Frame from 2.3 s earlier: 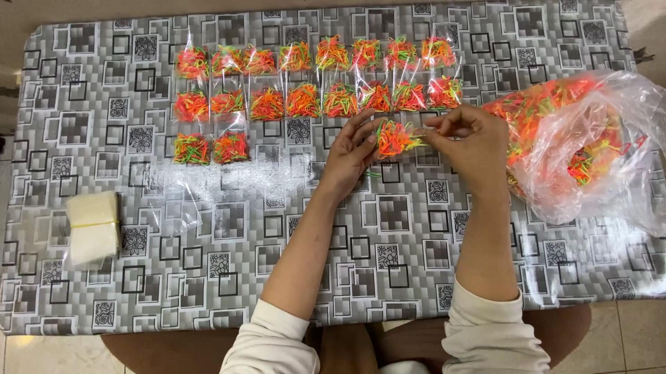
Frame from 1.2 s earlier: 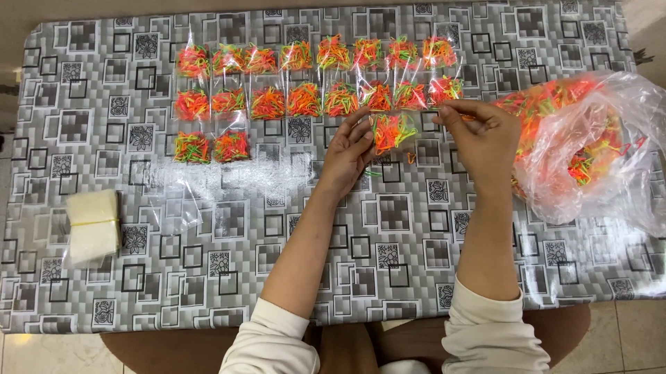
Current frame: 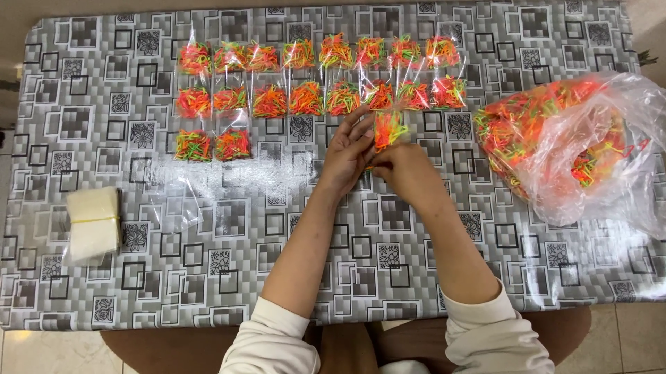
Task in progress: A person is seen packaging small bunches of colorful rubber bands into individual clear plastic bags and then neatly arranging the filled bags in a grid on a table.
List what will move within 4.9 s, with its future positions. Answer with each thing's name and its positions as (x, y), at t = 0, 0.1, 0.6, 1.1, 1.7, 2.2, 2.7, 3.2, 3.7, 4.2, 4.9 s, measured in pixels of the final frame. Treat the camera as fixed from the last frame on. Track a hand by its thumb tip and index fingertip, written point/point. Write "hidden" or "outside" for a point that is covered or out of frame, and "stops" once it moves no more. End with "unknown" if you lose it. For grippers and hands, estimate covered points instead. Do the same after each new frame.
right hand: (374, 174)/(369, 166) (376, 171)/(369, 169) (421, 127)/(424, 120) (416, 115)/(426, 110) (457, 101)/(424, 117) (470, 106)/(431, 94) (478, 106)/(435, 121) (448, 113)/(415, 106) (438, 116)/(397, 118) (467, 106)/(431, 91) (469, 107)/(429, 92)

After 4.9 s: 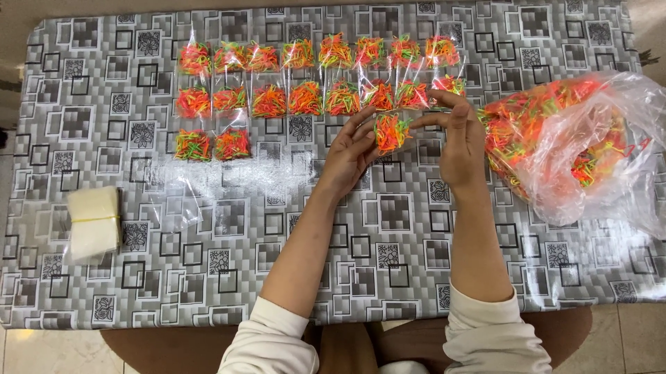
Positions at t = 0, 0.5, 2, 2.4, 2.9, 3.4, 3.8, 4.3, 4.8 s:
right hand: (469, 107)/(429, 92) (455, 110)/(421, 93) (450, 111)/(416, 102) (449, 111)/(415, 96) (461, 107)/(426, 96) (465, 106)/(427, 94) (453, 107)/(417, 95) (458, 105)/(414, 104) (546, 93)/(554, 72)

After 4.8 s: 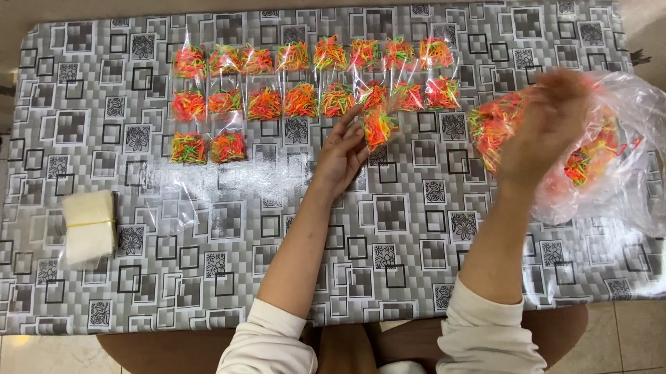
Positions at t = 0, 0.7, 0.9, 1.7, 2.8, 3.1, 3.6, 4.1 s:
pinch of colorful rubber bands: hidden hidden hidden (628, 116) (416, 124) (409, 131) hidden hidden
right hand: (540, 93)/(548, 73) (587, 152)/(592, 134) (604, 139)/(598, 133) (629, 125)/(633, 117) (417, 126)/(415, 112) (415, 127)/(414, 111) (416, 123)/(420, 108) (423, 113)/(396, 109)

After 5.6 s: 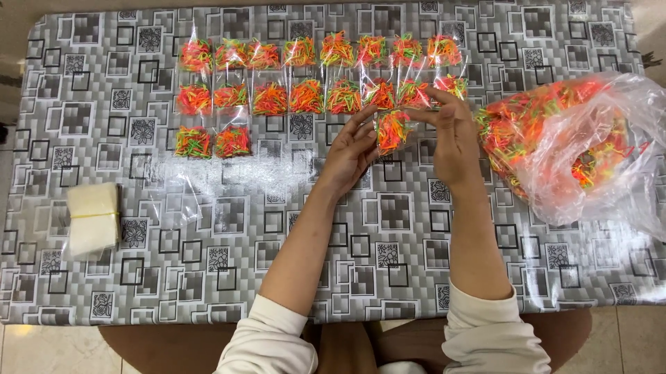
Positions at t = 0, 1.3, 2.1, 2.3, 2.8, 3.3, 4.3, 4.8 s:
small clear bag of rubber bands: (391, 131) (391, 131) (390, 129) (392, 130) (393, 132) (400, 155) (399, 150) (401, 157)
left hand: (370, 137)/(370, 110) (369, 135)/(369, 110) (371, 133)/(369, 106) (371, 136)/(369, 108) (373, 135)/(369, 106) (399, 144)/(397, 123) (391, 131)/(394, 128) (392, 134)/(399, 131)
right hand: (457, 106)/(428, 89) (463, 109)/(429, 86) (399, 125)/(407, 109) (430, 107)/(399, 117) (407, 121)/(404, 113) (406, 143)/(401, 149) (400, 137)/(401, 131) (401, 144)/(400, 132)

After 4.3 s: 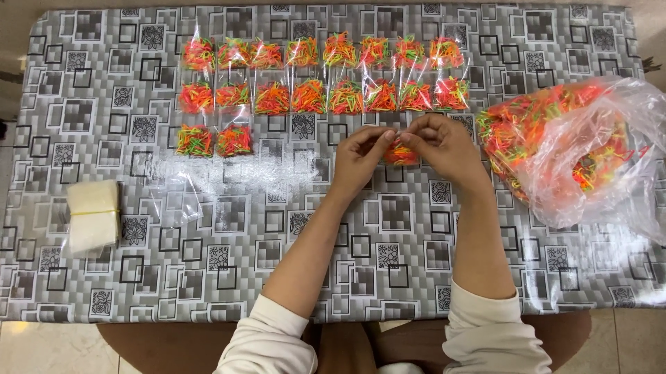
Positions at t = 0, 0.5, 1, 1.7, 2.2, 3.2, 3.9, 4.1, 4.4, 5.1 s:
small clear bag of rubber bands: (401, 151) (402, 157) (406, 158) (398, 154) (401, 159) (393, 148) (392, 142) (387, 139) (381, 137) (271, 126)
left hand: (393, 132)/(395, 129) (394, 134)/(401, 132) (394, 144)/(398, 137) (388, 131)/(392, 127) (398, 144)/(400, 134) (384, 134)/(377, 112) (390, 138)/(364, 103) (406, 158)/(367, 111) (397, 155)/(358, 107) (292, 137)/(245, 109)
right hand: (401, 137)/(403, 131) (402, 145)/(401, 132) (399, 150)/(400, 137) (403, 141)/(403, 128) (396, 147)/(398, 133) (406, 142)/(412, 125) (407, 132)/(410, 112) (400, 129)/(404, 110) (396, 127)/(402, 109) (403, 120)/(403, 110)

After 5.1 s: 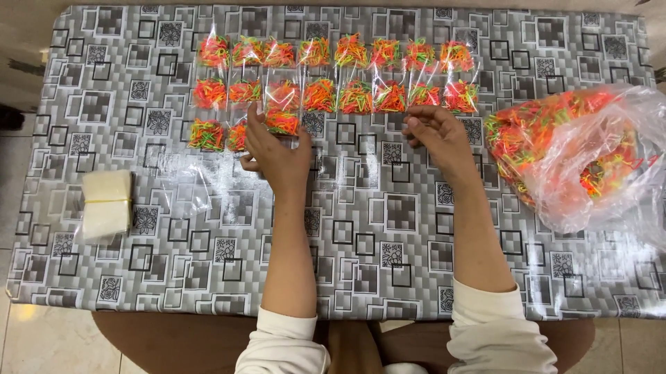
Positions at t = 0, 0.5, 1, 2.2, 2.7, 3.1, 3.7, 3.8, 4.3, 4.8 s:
left hand: (300, 135)/(256, 105) (295, 146)/(241, 113) (292, 141)/(276, 125) (272, 129)/(228, 110) (175, 160)/(169, 147) (168, 166)/(163, 150) (195, 127)/(184, 138) (197, 128)/(190, 136) (239, 133)/(209, 124) (246, 135)/(239, 128)

